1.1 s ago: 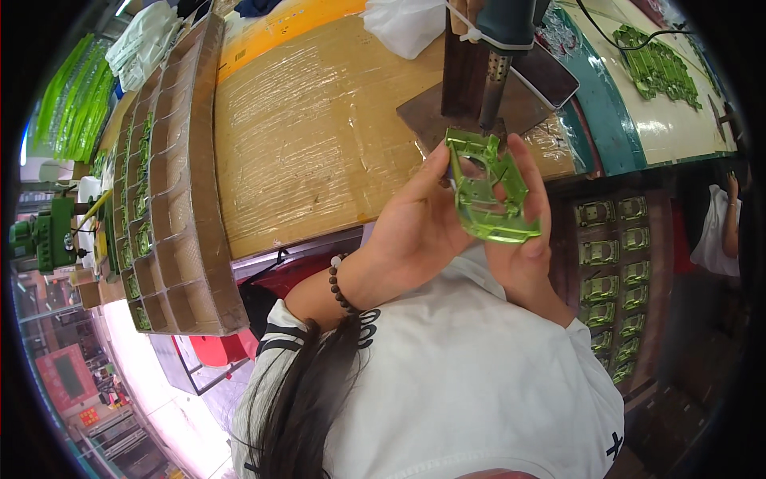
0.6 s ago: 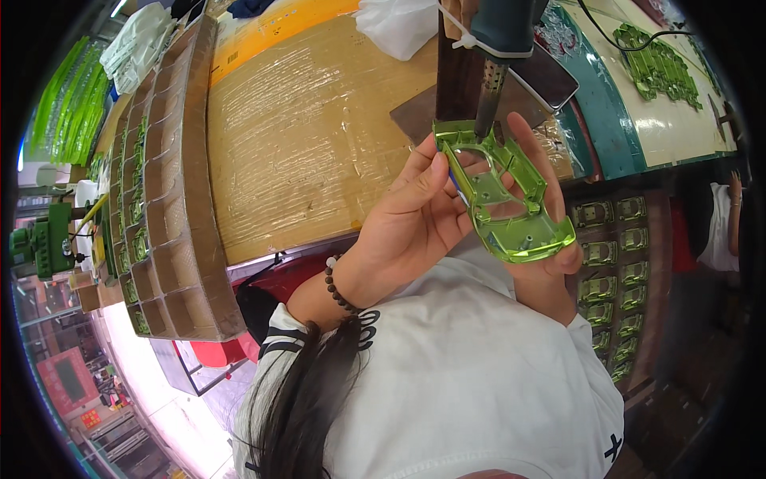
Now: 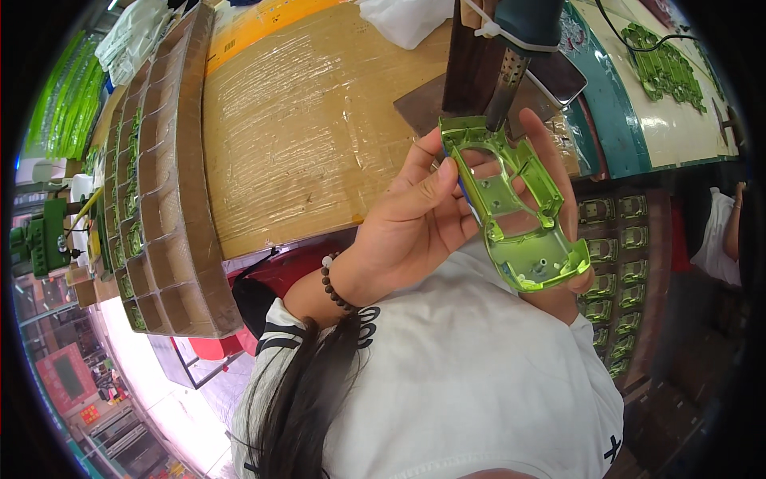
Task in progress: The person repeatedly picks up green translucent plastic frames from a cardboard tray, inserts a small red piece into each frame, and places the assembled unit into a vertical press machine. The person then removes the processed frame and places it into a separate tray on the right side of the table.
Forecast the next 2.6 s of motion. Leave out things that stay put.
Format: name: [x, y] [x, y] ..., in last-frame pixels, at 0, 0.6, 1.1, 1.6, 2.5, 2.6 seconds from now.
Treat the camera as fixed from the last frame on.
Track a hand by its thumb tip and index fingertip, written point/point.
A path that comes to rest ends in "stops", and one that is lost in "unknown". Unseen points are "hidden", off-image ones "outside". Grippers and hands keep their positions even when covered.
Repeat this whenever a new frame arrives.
left hand: [441, 157]/[465, 126] [447, 159]/[465, 123] [465, 164]/[470, 125] [465, 158]/[471, 123] [477, 160]/[492, 126] [477, 160]/[492, 127]
right hand: [586, 279]/[513, 120] [587, 288]/[520, 119] [529, 183]/[526, 119] [528, 179]/[528, 122] [557, 303]/[557, 129] [556, 303]/[557, 129]

